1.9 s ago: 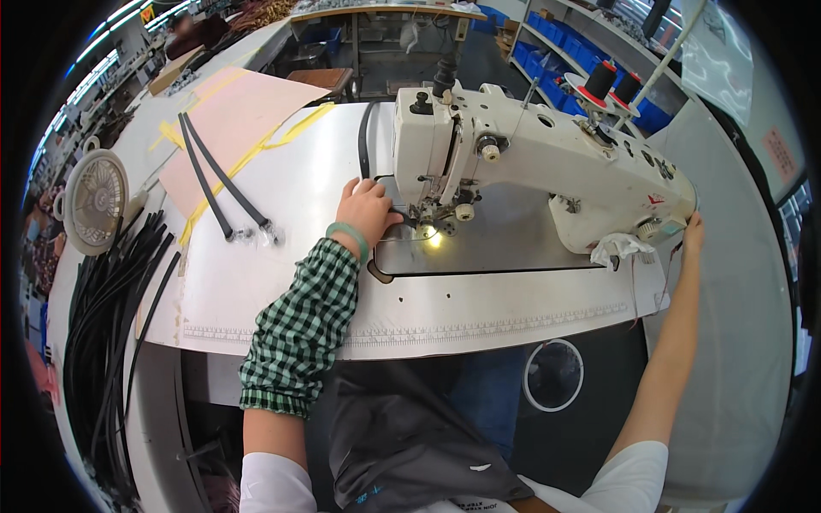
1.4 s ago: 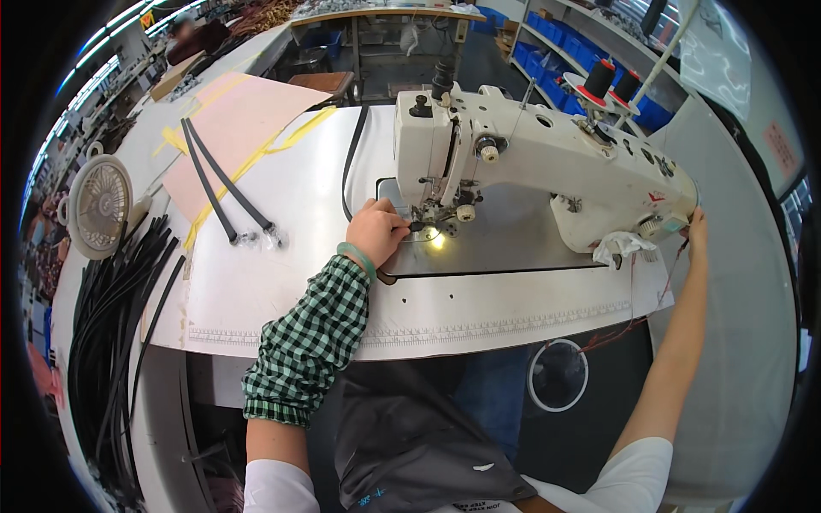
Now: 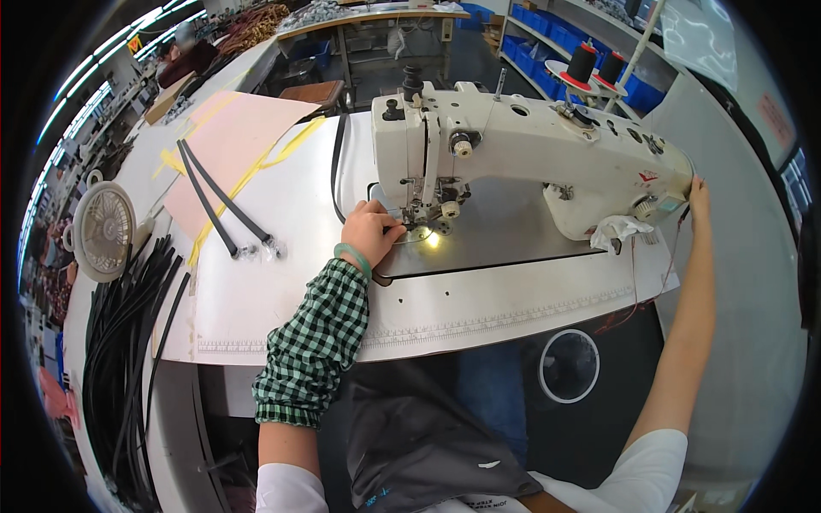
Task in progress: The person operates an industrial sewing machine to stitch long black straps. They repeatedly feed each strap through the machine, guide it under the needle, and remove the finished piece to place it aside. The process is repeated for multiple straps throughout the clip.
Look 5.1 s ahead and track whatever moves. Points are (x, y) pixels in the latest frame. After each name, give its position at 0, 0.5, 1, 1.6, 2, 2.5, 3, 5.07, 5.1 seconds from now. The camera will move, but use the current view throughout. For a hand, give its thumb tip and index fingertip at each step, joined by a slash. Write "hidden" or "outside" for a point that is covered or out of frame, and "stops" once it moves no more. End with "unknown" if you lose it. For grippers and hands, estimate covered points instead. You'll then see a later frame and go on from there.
black strap with metal clasp: (335, 176) (332, 179) (333, 178) (331, 180) (345, 182) (345, 203) (344, 201) (441, 336) (441, 336)
left hand: (400, 230)/(396, 225) (399, 228)/(395, 223) (401, 227)/(398, 222) (398, 227)/(396, 222) (397, 237)/(388, 235) (415, 264)/(412, 259) (415, 261)/(413, 256) (437, 390)/(425, 376) (435, 384)/(422, 369)
right hand: (695, 173)/(692, 179) (695, 182)/(690, 186) (697, 180)/(695, 183) (691, 180)/(684, 185) (685, 199)/(676, 194) (692, 186)/(688, 187) (697, 204)/(692, 202) (440, 322)/(436, 315) (440, 323)/(435, 315)

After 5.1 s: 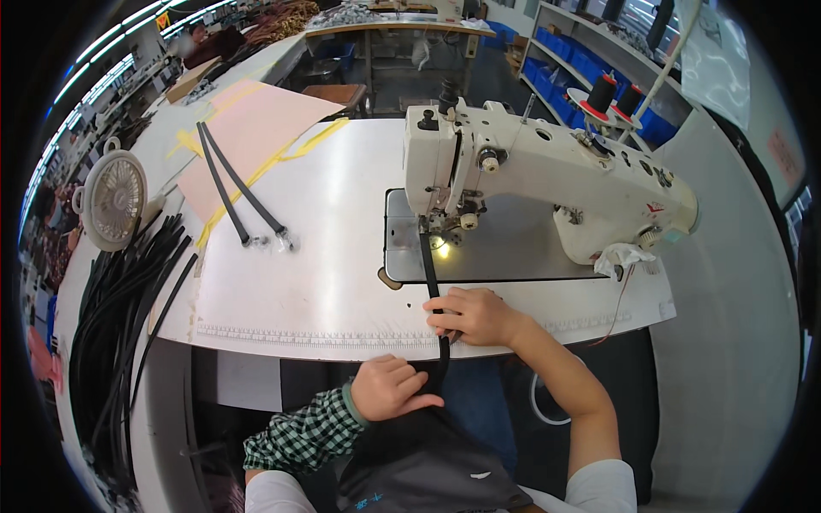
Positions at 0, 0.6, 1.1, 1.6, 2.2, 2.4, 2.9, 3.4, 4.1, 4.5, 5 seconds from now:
black strap with metal clasp: (444, 344) (442, 336) (438, 324) (439, 316) (435, 299) (434, 287) (430, 272) (427, 255) (426, 241) (426, 234) (421, 235)
thread snips on red cord: (454, 336) (455, 336) (452, 335) (454, 334) (453, 334) (455, 333) (453, 335) (453, 334) (457, 313) (457, 292) hidden
left hand: (433, 391)/(422, 375) (419, 281)/(425, 254) (420, 281)/(425, 253) (423, 281)/(427, 251) (423, 281)/(426, 252) (421, 281)/(426, 252) (419, 282)/(424, 253) (420, 282)/(424, 254) (419, 272)/(425, 255) (413, 266)/(427, 253) (423, 260)/(423, 249)
right hand: (444, 331)/(440, 323) (445, 331)/(438, 321) (440, 334)/(434, 321) (444, 331)/(437, 319) (445, 330)/(435, 317) (443, 332)/(434, 318) (440, 332)/(432, 318) (441, 332)/(433, 317) (453, 309)/(439, 296) (455, 285)/(440, 273) (692, 216)/(690, 205)

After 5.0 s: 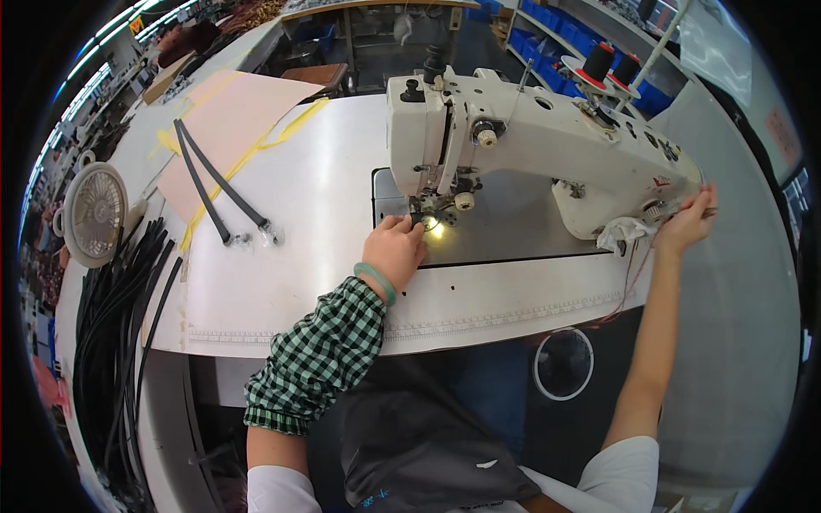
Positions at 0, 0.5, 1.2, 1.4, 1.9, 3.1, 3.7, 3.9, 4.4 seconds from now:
right hand: (700, 193)/(698, 181) (700, 206)/(691, 202) (705, 202)/(695, 200) (708, 196)/(703, 199) (707, 196)/(699, 198) (710, 193)/(703, 200) (707, 191)/(699, 195) (698, 204)/(690, 205) (699, 204)/(692, 206)

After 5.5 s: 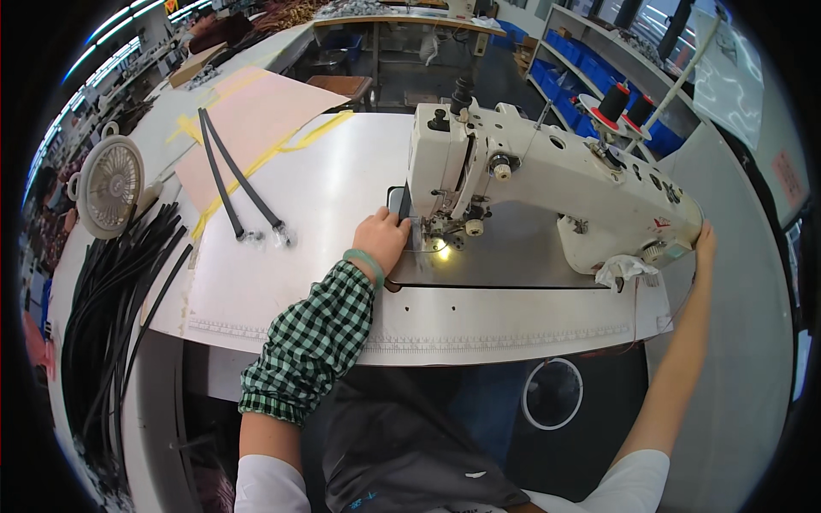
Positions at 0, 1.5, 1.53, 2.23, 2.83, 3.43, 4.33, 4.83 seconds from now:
black strap with metal clasp: (405, 203) (399, 186) (399, 186) hidden hidden hidden hidden hidden
black strap with metal clasp: (236, 172) (384, 350) (385, 354) (408, 333) (419, 327) (418, 330) (427, 332) (416, 333)
left hand: (400, 235)/(404, 226) (348, 259)/(359, 245) (342, 246)/(354, 229) (406, 268)/(416, 246) (409, 257)/(424, 240) (410, 265)/(428, 246) (423, 266)/(435, 247) (413, 260)/(427, 243)
right hand: (705, 222)/(702, 227) (408, 433)/(401, 441) (407, 435)/(400, 444) (584, 309)/(587, 295) (702, 200)/(702, 207) (702, 201)/(701, 210) (709, 241)/(705, 244) (710, 221)/(705, 230)

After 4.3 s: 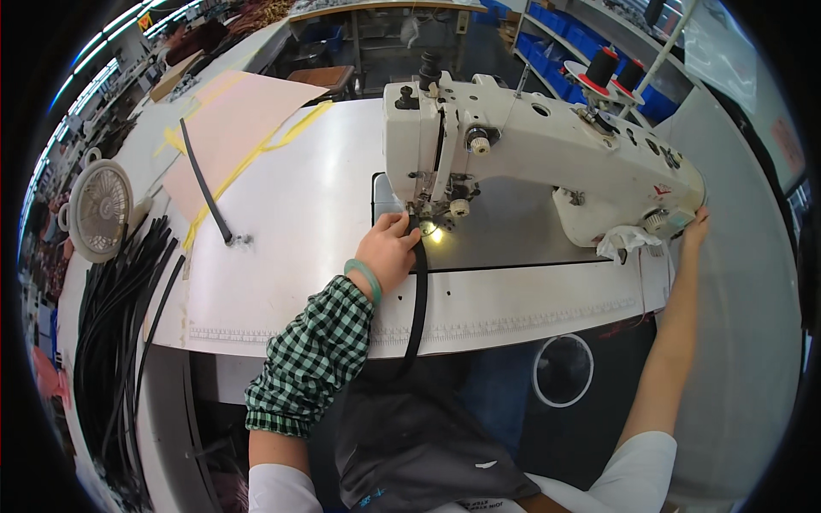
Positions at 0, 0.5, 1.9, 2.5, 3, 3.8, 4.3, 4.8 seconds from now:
thread snips on red cord: (675, 236) (680, 224) (684, 235) (676, 225) (686, 224) (687, 227) (687, 229) (620, 265)
right hand: (701, 201)/(697, 205) (700, 181)/(696, 190) (697, 189)/(695, 194) (703, 191)/(698, 189) (695, 171)/(695, 170) (696, 208)/(687, 205) (695, 176)/(691, 185) (696, 215)/(699, 212)

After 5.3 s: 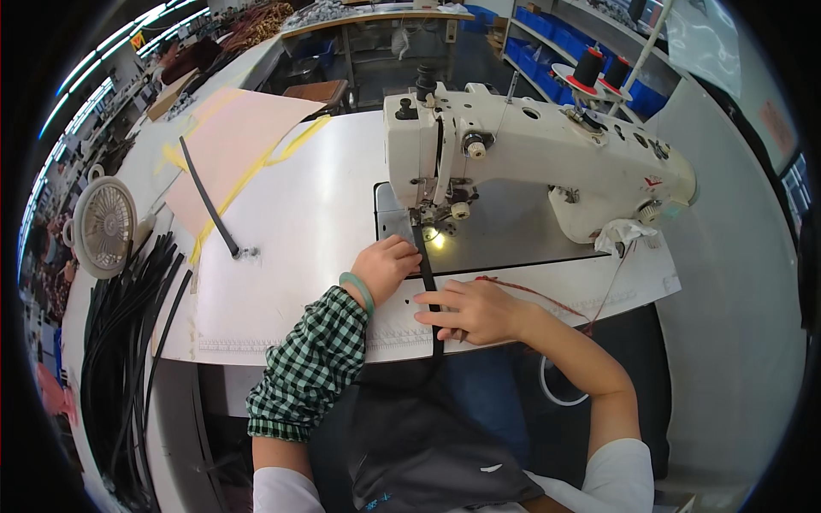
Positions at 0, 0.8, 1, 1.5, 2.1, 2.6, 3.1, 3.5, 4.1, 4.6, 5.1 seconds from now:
black strap with metal clasp: hidden (413, 116) (404, 127) (379, 156) (378, 174) (374, 171) (360, 173) (337, 163) (123, 271) hidden hidden
thread snips on red cord: (459, 335) (476, 285) (479, 280) (480, 271) (411, 216) (401, 223) (446, 324) (447, 323) (456, 317) (448, 321) (444, 325)
left hand: (410, 270)/(417, 258) (414, 181)/(404, 160) (420, 166)/(420, 156) (378, 182)/(378, 163) (377, 257)/(385, 232) (373, 251)/(380, 225) (370, 245)/(373, 221) (329, 223)/(338, 207) unknown
right hand: (444, 333)/(430, 320) (454, 290)/(447, 269) (461, 282)/(454, 270) (467, 275)/(467, 258) (417, 240)/(418, 224) (415, 237)/(417, 226) (436, 313)/(434, 308) (435, 310)/(436, 304) (436, 309)/(434, 303) (433, 312)/(434, 305) (433, 316)/(437, 309)

